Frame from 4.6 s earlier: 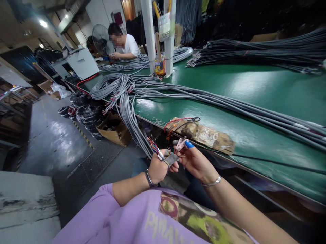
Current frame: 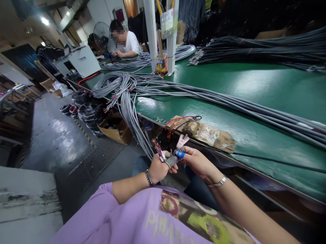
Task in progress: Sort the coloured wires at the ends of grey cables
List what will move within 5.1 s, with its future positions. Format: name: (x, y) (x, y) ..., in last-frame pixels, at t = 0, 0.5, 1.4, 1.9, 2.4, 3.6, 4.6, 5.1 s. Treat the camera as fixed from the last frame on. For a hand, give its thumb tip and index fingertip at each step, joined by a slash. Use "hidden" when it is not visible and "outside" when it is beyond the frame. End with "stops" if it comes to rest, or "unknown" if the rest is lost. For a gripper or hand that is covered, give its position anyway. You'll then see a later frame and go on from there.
bunch of grey cables with coloured wire ends: (162, 157) (161, 154) (157, 155) (160, 156) (161, 158) (156, 152) (162, 152) (161, 149)
left hand: (179, 157)/(175, 163) (178, 155)/(175, 160) (173, 154)/(172, 158) (177, 158)/(174, 163) (178, 159)/(175, 163) (172, 152)/(170, 157) (180, 153)/(176, 158) (178, 148)/(176, 154)
right hand: (177, 153)/(178, 156) (183, 155)/(179, 156) (176, 154)/(179, 159) (175, 154)/(178, 159) (172, 154)/(176, 158) (187, 146)/(183, 154) (192, 134)/(180, 141) (189, 136)/(178, 141)

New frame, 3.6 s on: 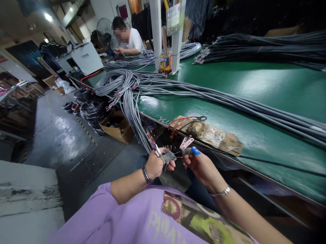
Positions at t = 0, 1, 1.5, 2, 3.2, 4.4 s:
bunch of grey cables with coloured wire ends: (158, 152) (164, 152) (164, 149) (164, 151) (164, 152) (160, 156)
left hand: (176, 153)/(173, 158) (183, 154)/(179, 159) (182, 149)/(179, 155) (183, 152)/(179, 157) (180, 149)/(179, 154) (177, 155)/(175, 160)
right hand: (191, 148)/(186, 155) (196, 135)/(183, 142) (194, 137)/(182, 141) (197, 134)/(183, 140) (191, 137)/(184, 141) (189, 147)/(183, 152)

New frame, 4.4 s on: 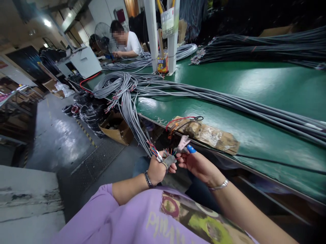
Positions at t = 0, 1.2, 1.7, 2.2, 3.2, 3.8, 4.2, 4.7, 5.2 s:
bunch of grey cables with coloured wire ends: (158, 157) (160, 156) (161, 150) (166, 149) (163, 152) (160, 154) (162, 150) (163, 150) (163, 155)
left hand: (174, 155)/(173, 160) (176, 155)/(176, 162) (179, 150)/(178, 157) (183, 152)/(181, 158) (180, 150)/(177, 155) (177, 154)/(176, 159) (180, 151)/(178, 157) (180, 152)/(179, 157) (179, 158)/(180, 161)
right hand: (186, 147)/(181, 152) (179, 156)/(182, 161) (190, 139)/(183, 148) (190, 135)/(178, 141) (190, 137)/(175, 142) (188, 139)/(184, 144) (189, 136)/(176, 142) (192, 135)/(177, 141) (184, 149)/(181, 151)

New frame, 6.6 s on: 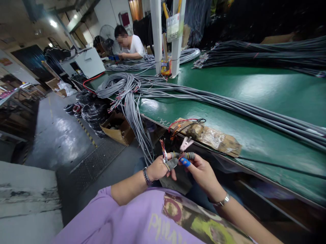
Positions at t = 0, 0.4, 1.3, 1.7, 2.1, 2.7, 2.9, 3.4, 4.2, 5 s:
bunch of grey cables with coloured wire ends: (166, 157) (168, 161) (168, 160) (164, 156) (159, 154) (161, 155) (162, 156) (162, 156) (160, 154) (167, 150)
left hand: (180, 160)/(185, 161) (186, 168)/(179, 170) (184, 171)/(182, 177) (181, 160)/(176, 167) (174, 155)/(172, 162) (176, 156)/(173, 164) (176, 157)/(173, 165) (177, 157)/(174, 165) (175, 155)/(172, 163) (183, 155)/(179, 160)
right hand: (181, 160)/(181, 159) (181, 159)/(182, 159) (179, 162)/(179, 162) (181, 157)/(179, 159) (178, 161)/(179, 162) (179, 157)/(180, 159) (175, 156)/(177, 157) (176, 154)/(177, 156) (194, 147)/(187, 152) (193, 137)/(180, 141)

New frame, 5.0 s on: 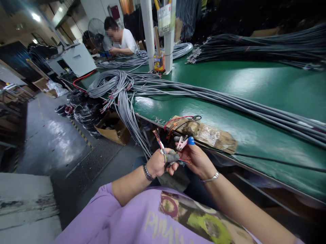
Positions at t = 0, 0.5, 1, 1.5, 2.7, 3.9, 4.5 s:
bunch of grey cables with coloured wire ends: (163, 150) (163, 150) (161, 155) (164, 154) (163, 148) (161, 160) (161, 161)
left hand: (180, 155)/(176, 160) (181, 156)/(176, 160) (179, 157)/(175, 164) (181, 155)/(179, 163) (177, 157)/(175, 160) (178, 162)/(175, 168) (178, 164)/(174, 171)
right hand: (189, 136)/(176, 140) (191, 136)/(179, 140) (188, 136)/(178, 140) (189, 135)/(179, 138) (188, 137)/(180, 141) (179, 161)/(178, 160) (179, 161)/(180, 163)

